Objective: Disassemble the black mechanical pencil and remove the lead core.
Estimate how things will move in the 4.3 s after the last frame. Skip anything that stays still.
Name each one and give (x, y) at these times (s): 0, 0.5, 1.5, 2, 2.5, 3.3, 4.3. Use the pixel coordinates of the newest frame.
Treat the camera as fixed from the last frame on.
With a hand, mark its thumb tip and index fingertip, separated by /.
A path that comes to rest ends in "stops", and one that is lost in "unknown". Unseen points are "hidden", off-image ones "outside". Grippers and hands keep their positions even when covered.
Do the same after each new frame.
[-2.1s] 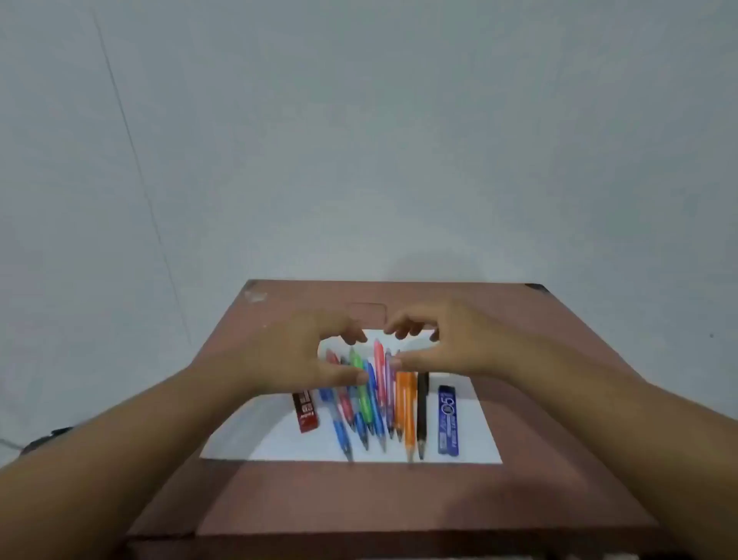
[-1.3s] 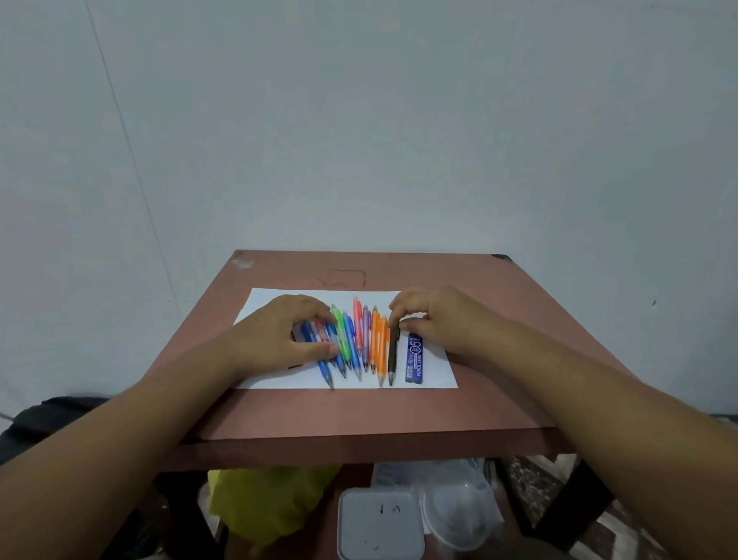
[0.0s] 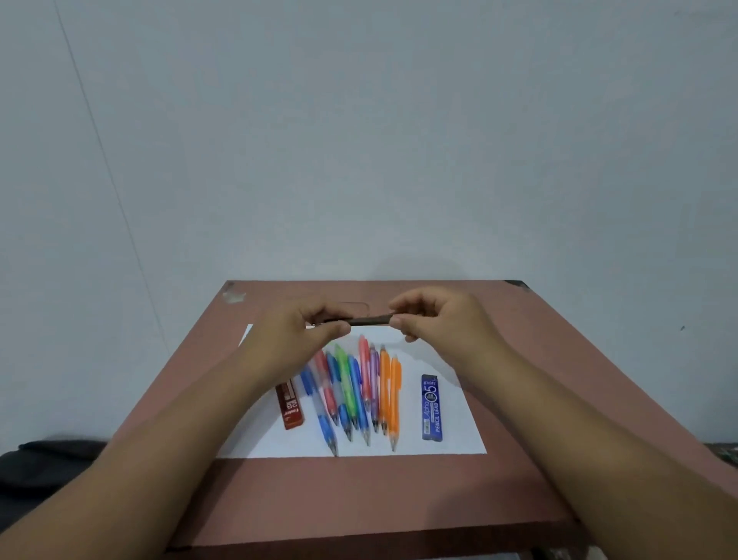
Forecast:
black mechanical pencil: (360, 321) (347, 317) (329, 311) (333, 318) (336, 319) (335, 321) (351, 317)
small pencil end cap: hidden (387, 308) (397, 321) (401, 327) (400, 334) stops
small white pencil eraser: hidden hidden (370, 302) (375, 312) (378, 315) (407, 332) (407, 339)
left hand: (349, 322)/(353, 317) (328, 322)/(330, 316) (318, 315)/(324, 305) (322, 321)/(328, 312) (326, 324)/(332, 314) (329, 327)/(334, 316) (338, 324)/(342, 298)
right hand: (394, 317)/(393, 309) (395, 310)/(391, 303) (403, 323)/(394, 315) (401, 329)/(394, 320) (392, 317)/(389, 311) (408, 329)/(406, 331) (390, 314)/(387, 310)

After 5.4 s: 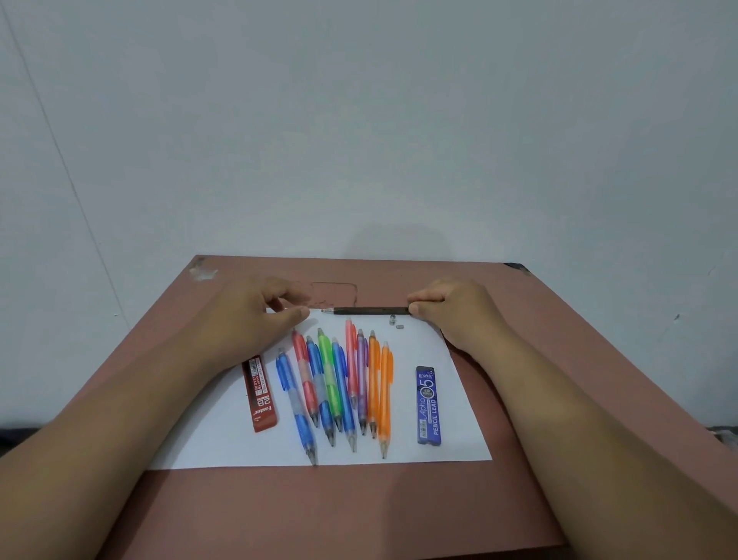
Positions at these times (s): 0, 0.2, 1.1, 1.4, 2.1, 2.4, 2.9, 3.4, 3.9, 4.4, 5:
blue pencil lead case: (428, 405) (428, 405) (418, 345) (378, 300) (352, 291) (346, 303) (359, 314) (361, 312) (382, 283) stops
left hand: (309, 303)/(311, 296) (309, 303)/(311, 297) (320, 307)/(324, 291) (334, 307)/(341, 272) (311, 283)/(317, 265) (310, 283)/(326, 267) (322, 291)/(332, 276) (331, 281)/(335, 263) (263, 231)/(363, 299) (266, 235)/(360, 308) (271, 237)/(359, 310)
right hand: (414, 304)/(408, 295) (420, 312)/(409, 299) (422, 355)/(414, 313) (372, 312)/(367, 280) (336, 300)/(345, 260) (351, 296)/(345, 286) (365, 296)/(345, 301) (360, 318)/(344, 302) (382, 292)/(366, 255) (376, 297)/(362, 228) (381, 298)/(368, 223)

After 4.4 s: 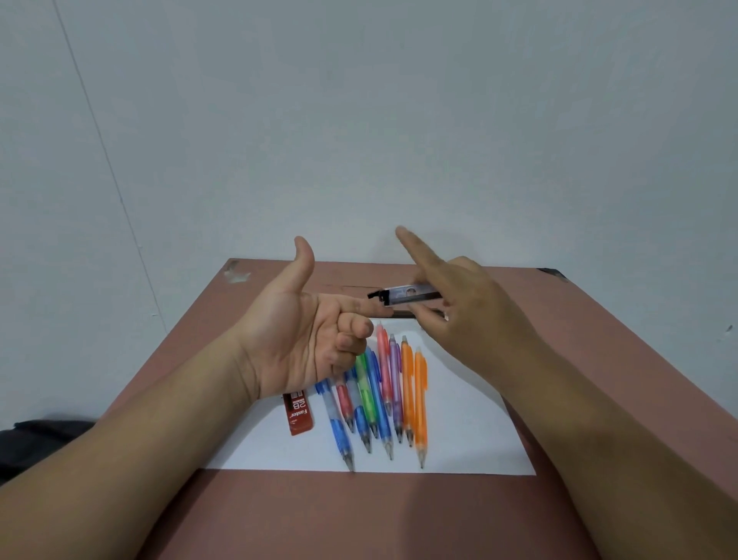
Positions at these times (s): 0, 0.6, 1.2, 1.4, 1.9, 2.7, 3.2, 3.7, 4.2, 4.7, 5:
left hand: (303, 239)/(394, 313) (308, 240)/(393, 315) (310, 241)/(390, 318) (311, 241)/(392, 320) (314, 240)/(395, 321) (320, 242)/(395, 324) (320, 242)/(395, 324) (320, 242)/(395, 325) (322, 245)/(395, 326) stops
right hand: (410, 301)/(398, 232) (414, 303)/(404, 227) (412, 304)/(393, 240) (411, 308)/(411, 224) (410, 307)/(388, 243) (411, 307)/(384, 250) (411, 309)/(379, 262) (409, 309)/(380, 255) (412, 307)/(398, 231) (409, 311)/(374, 253) (410, 308)/(382, 239)

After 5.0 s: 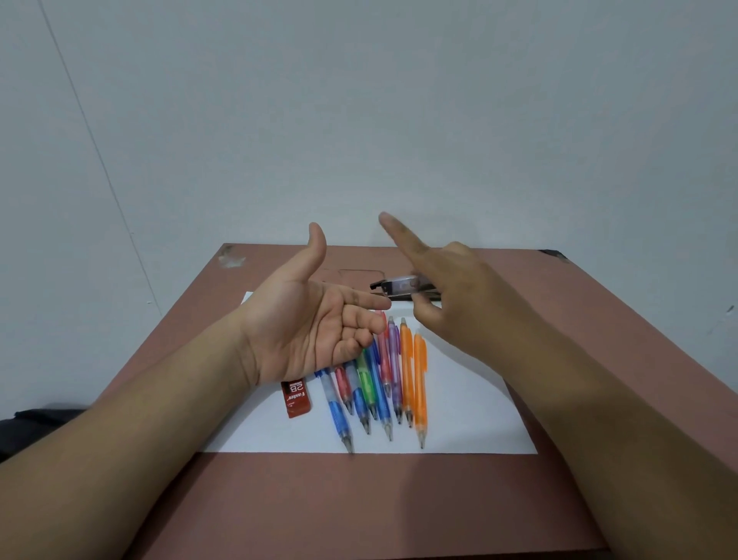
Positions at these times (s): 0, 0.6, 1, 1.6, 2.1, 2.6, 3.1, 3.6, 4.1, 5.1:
right hand: (409, 289)/(379, 217) (409, 290)/(370, 256) (413, 293)/(391, 277) (415, 282)/(394, 209) (414, 287)/(382, 229) (412, 281)/(402, 203) (412, 279)/(405, 200) (412, 279)/(398, 204) (416, 279)/(398, 207) (418, 283)/(382, 247)

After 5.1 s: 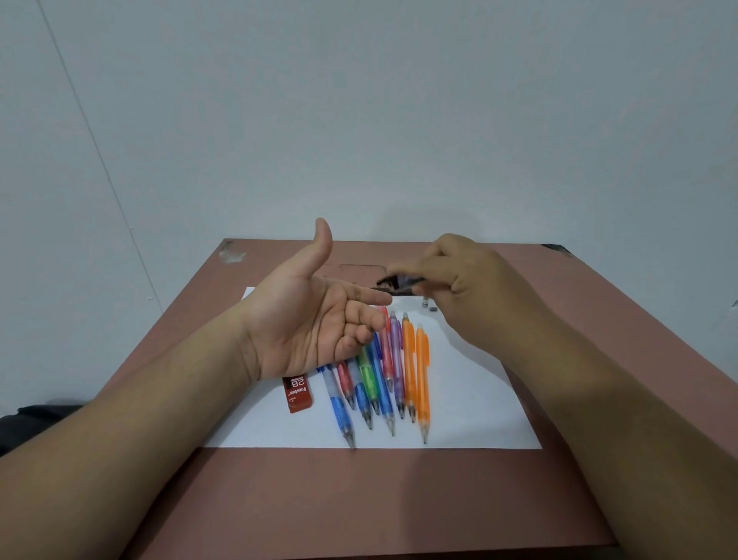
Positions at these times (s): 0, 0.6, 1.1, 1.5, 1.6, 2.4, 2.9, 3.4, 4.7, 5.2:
blue pencil lead case: (412, 279) (412, 284) (412, 279) (417, 268) (412, 279) (411, 264) (409, 264) (413, 263) (420, 257) (423, 253)
thin pencil lead: hidden hidden hidden hidden hidden hidden hidden (379, 273) (370, 265) (370, 255)
red pencil lead case: (297, 393) (297, 393) (297, 393) (297, 393) (297, 393) (302, 373) (298, 365) stops
left hand: (328, 218)/(396, 307) (330, 219)/(396, 305) (329, 218)/(396, 302) (330, 218)/(394, 300) (330, 219)/(392, 297) (375, 276)/(377, 281) (372, 275)/(375, 286) (367, 275)/(373, 284) (348, 260)/(354, 274) (343, 249)/(346, 259)
right hand: (420, 277)/(384, 241) (420, 279)/(385, 250) (416, 276)/(382, 247) (415, 270)/(399, 204) (413, 274)/(385, 242) (411, 269)/(390, 230) (409, 273)/(390, 230) (411, 271)/(394, 226) (417, 265)/(403, 222) (419, 260)/(406, 232)

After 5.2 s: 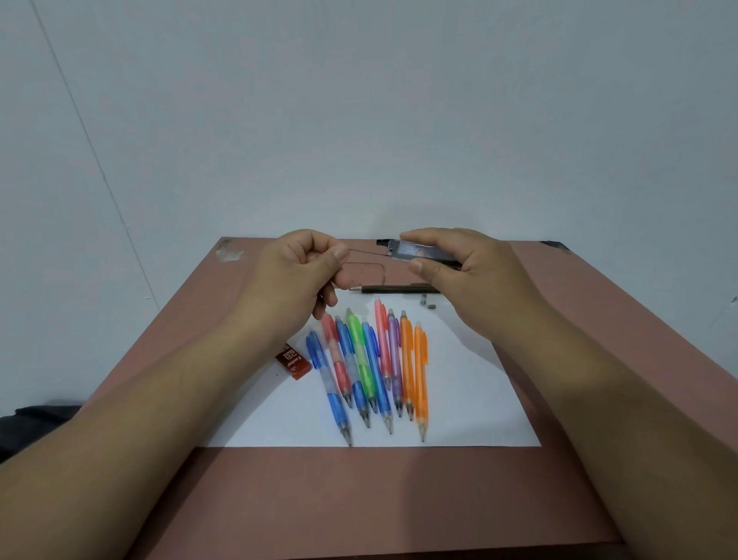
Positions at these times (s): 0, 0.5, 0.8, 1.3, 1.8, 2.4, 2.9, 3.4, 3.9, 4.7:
left hand: (340, 247)/(344, 257) (332, 239)/(341, 246) (348, 248)/(351, 246) (346, 240)/(349, 257) (356, 256)/(353, 252) (344, 247)/(348, 250) (342, 246)/(348, 247) (338, 247)/(342, 247) (331, 244)/(343, 245) (350, 249)/(346, 255)

